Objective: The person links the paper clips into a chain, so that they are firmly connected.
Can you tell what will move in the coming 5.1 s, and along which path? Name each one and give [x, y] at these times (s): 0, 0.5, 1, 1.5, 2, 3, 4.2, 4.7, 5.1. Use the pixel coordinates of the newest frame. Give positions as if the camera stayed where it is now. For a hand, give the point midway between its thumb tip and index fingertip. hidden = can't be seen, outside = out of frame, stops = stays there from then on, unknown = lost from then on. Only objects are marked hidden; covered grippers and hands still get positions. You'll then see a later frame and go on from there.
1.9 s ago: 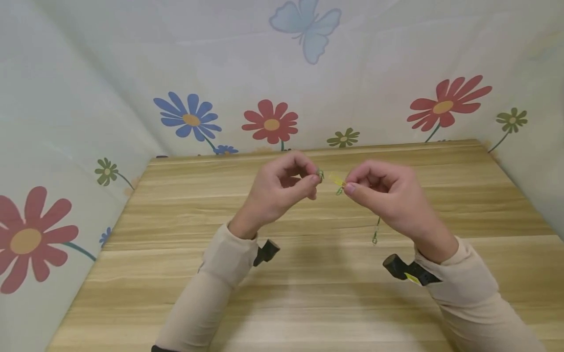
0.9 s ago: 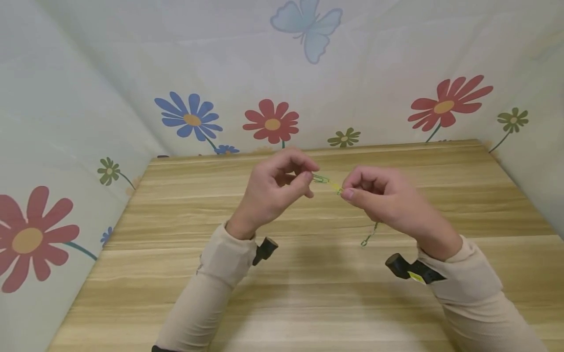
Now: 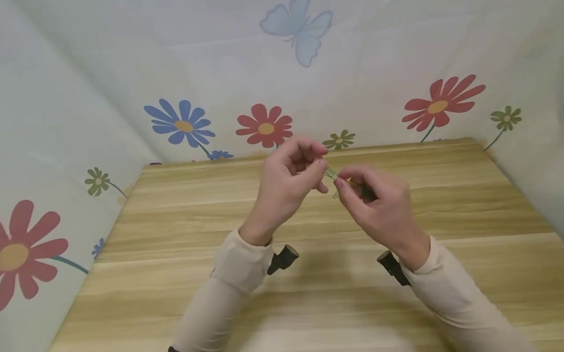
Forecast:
paper clip chain: [352, 192] [395, 201] [403, 197] [407, 201] [405, 206] [372, 175] [299, 154] [292, 154] [288, 152]
green paper clip: [331, 173] [372, 136] [379, 134] [376, 139] [369, 149] [335, 138] hidden hidden hidden
green paper clip: [336, 195] [336, 195] [343, 179] [350, 163] [357, 147] [322, 123] hidden hidden hidden
left hand: [320, 160] [336, 167] [329, 195] [340, 166] [350, 144] [312, 119] [225, 108] [213, 110] [205, 113]
right hand: [331, 181] [372, 147] [380, 145] [377, 149] [370, 158] [348, 174] [345, 194] [344, 186] [356, 180]

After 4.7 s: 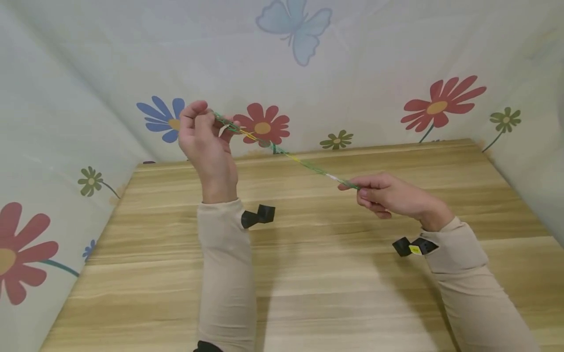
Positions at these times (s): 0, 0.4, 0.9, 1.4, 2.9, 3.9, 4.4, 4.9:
paper clip chain: [289, 156] [284, 154] [286, 157] [303, 179] [368, 193] [352, 202] stops
left hand: [207, 111] [198, 114] [193, 116] [246, 115] [354, 154] [358, 159] stops
right hand: [342, 189] [353, 182] [361, 171] [378, 166] [365, 163] [376, 161] [377, 157] [369, 164]

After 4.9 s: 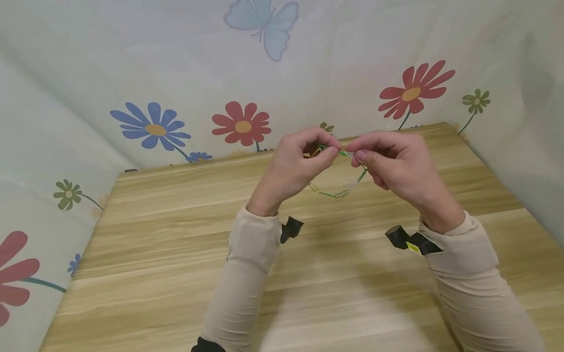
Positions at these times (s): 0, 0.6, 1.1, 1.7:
paper clip chain: [328, 194] [326, 189] [329, 176] [323, 166]
left hand: [332, 152] [326, 150] [302, 138] [279, 140]
right hand: [345, 155] [346, 157] [355, 160] [357, 150]

